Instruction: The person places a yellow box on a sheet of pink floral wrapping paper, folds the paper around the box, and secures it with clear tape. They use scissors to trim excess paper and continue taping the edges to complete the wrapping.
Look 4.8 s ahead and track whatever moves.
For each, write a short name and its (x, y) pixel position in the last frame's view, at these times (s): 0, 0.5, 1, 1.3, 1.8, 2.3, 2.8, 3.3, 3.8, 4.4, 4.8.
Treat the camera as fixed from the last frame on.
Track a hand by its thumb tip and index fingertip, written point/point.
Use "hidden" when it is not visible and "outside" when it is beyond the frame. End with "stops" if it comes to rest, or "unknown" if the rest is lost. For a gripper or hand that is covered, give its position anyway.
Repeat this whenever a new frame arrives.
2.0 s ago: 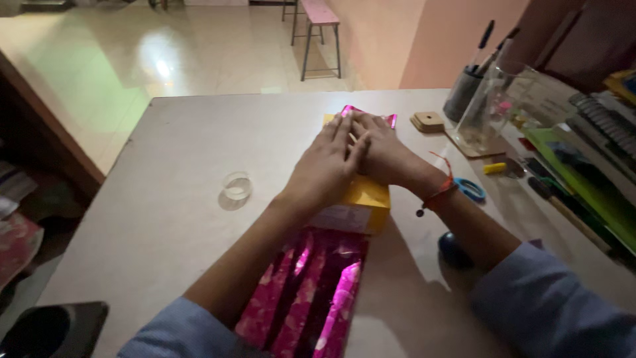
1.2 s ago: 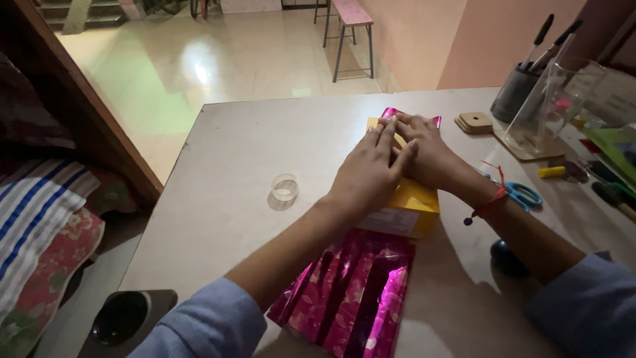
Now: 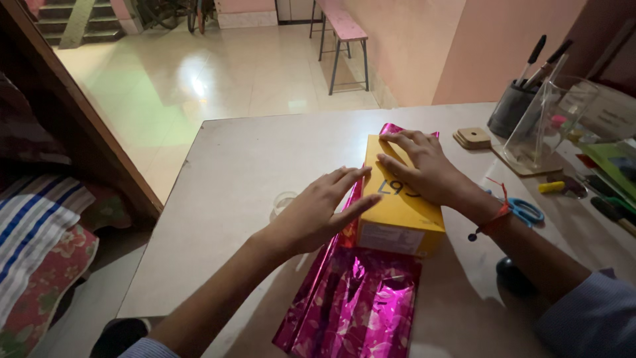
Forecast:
yellow C67 box: (400, 195) (400, 195) (400, 195) (400, 195) (400, 192) (379, 182) (380, 183) (381, 180) (360, 158) (303, 135) (320, 154)
pink floral foil wrapping paper: (360, 276) (360, 276) (360, 276) (360, 276) (360, 276) (336, 258) (340, 258) (343, 251) (343, 251) (361, 225) (409, 223)
clear tape roll: (284, 203) (284, 203) (270, 179) (271, 188) stops
left hand: (369, 204)/(362, 175) (304, 225)/(307, 181) (284, 192)/(279, 171) (309, 193)/(299, 158) (393, 239)/(392, 178) (353, 210)/(348, 165) (352, 179)/(352, 174) (348, 177)/(349, 177) (333, 153)/(332, 153) (269, 129)/(279, 131) (295, 145)/(299, 145)
right hand: (383, 162)/(387, 138) (384, 161)/(386, 138) (383, 160)/(385, 137) (386, 156)/(407, 112) (403, 143)/(417, 135) (414, 140)/(408, 152) (398, 150)/(399, 165) (404, 151)/(403, 163) (415, 131)/(396, 134) (414, 180)/(439, 136) (436, 169)/(439, 136)

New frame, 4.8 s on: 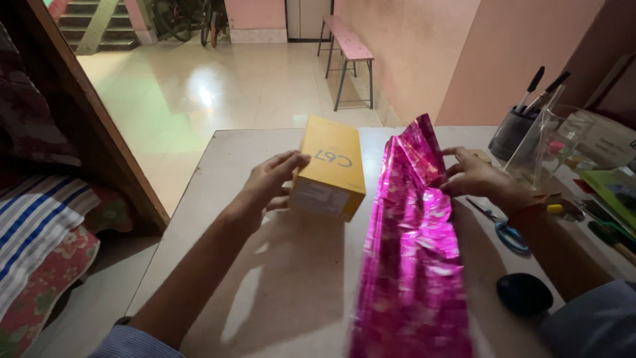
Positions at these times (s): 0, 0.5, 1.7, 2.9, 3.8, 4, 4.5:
yellow C67 box: (329, 168) (346, 184) (346, 192) (384, 226) stops
pink floral foil wrapping paper: (412, 239) (443, 241) (453, 241) (418, 234) (366, 227) (364, 227) (371, 231)
left hand: (304, 158)/(307, 158) (326, 180)/(316, 164) (339, 195)/(310, 176) (373, 206)/(373, 198) (316, 172)/(321, 166) stops
right hand: (438, 187)/(441, 155) (424, 173)/(431, 150) (428, 158)/(427, 152) (410, 157)/(407, 151) (406, 185)/(393, 189) (404, 178)/(390, 188) (411, 168)/(399, 168)

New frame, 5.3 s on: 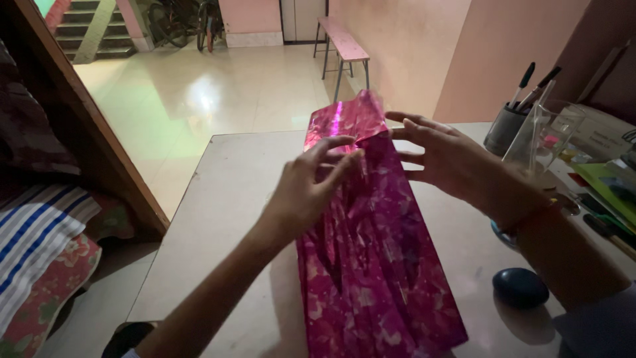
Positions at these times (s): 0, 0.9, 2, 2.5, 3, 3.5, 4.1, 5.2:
pink floral foil wrapping paper: (366, 227) (328, 221) (325, 233) (324, 233) (330, 231) (332, 238) (333, 236) (316, 236)
left hand: (356, 158)/(353, 145) (322, 153)/(337, 164) (319, 154)/(344, 177) (309, 157)/(328, 181) (296, 171)/(290, 154) (293, 162)/(303, 169) (301, 173)/(286, 171) (226, 162)/(224, 165)
right hand: (408, 126)/(375, 121) (385, 165)/(362, 159) (391, 170)/(380, 155) (395, 172)/(381, 162) (403, 169)/(390, 160) (412, 162)/(394, 157) (416, 164)/(403, 154) (428, 160)/(419, 156)

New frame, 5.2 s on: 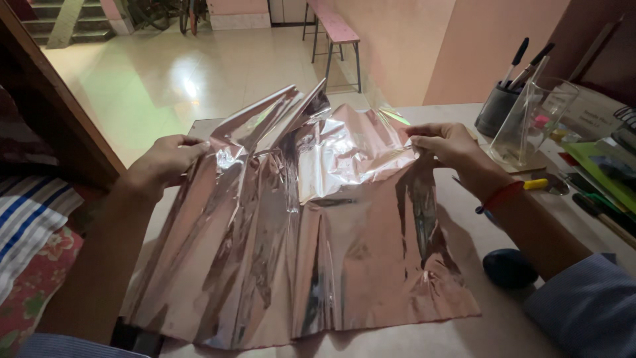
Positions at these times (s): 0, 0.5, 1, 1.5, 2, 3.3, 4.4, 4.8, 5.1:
yellow C67 box: hidden hidden hidden hidden hidden hidden hidden (336, 181) (352, 178)
pink floral foil wrapping paper: (303, 219) (298, 222) (297, 222) (296, 226) (293, 226) (290, 230) (269, 213) (226, 207) (233, 221)
left hand: (208, 144)/(206, 148) (190, 160)/(188, 155) (192, 172)/(178, 161) (187, 177)/(178, 166) (180, 176)/(167, 161) (331, 142)/(335, 143) (255, 94)/(266, 102) (208, 87)/(222, 92) (229, 115)/(234, 141)
right hand: (416, 137)/(406, 134) (418, 139)/(409, 136) (417, 142)/(408, 140) (416, 143)/(406, 141) (411, 143)/(405, 140) (394, 125)/(376, 97) (358, 192)/(343, 160) (345, 223)/(323, 176) (362, 201)/(344, 174)

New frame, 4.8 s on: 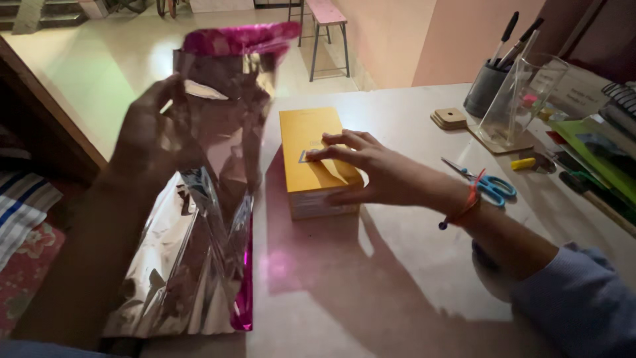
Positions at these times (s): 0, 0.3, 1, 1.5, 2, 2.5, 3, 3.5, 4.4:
yellow C67 box: (319, 163) (336, 159) (359, 161) (355, 159) (346, 159) (345, 157) (353, 149) (419, 68) (347, 146)
pink floral foil wrapping paper: (204, 194) (212, 208) (233, 202) (230, 218) (219, 222) (220, 223) (223, 218) (261, 214) (312, 219)
left hand: (175, 62)/(191, 68) (201, 94)/(209, 123) (215, 103)/(224, 115) (274, 138)/(267, 169) (310, 169)/(313, 164) (309, 172)/(310, 166) (289, 148)/(295, 144) (354, 153)/(359, 156) (251, 143)/(250, 134)
right hand: (331, 207)/(306, 158) (347, 183)/(329, 155) (359, 180)/(363, 126) (350, 163)/(364, 163) (361, 128)/(348, 150) (363, 122)/(351, 144) (365, 160)/(355, 119) (446, 108)/(444, 57) (368, 111)/(344, 129)

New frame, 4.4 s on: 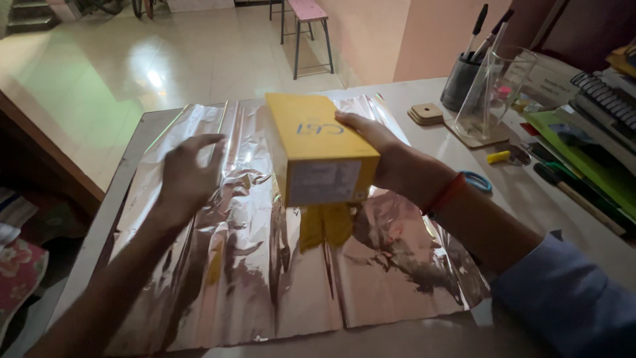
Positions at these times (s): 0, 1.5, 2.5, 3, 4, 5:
yellow C67 box: (320, 147) (315, 169) (307, 179) (308, 181) (312, 185) (306, 181)
pink floral foil wrapping paper: (288, 224) (272, 227) (277, 228) (275, 229) (258, 223) (268, 236)
left hand: (221, 150)/(220, 140) (153, 147)/(139, 165) (171, 149)/(165, 157) (169, 145)/(165, 155) (106, 170)/(87, 165) (288, 235)/(263, 154)
right hand: (338, 111)/(316, 130) (332, 136)/(319, 158) (317, 143)/(312, 166) (318, 147)/(320, 163) (326, 150)/(317, 164) (346, 178)/(331, 171)

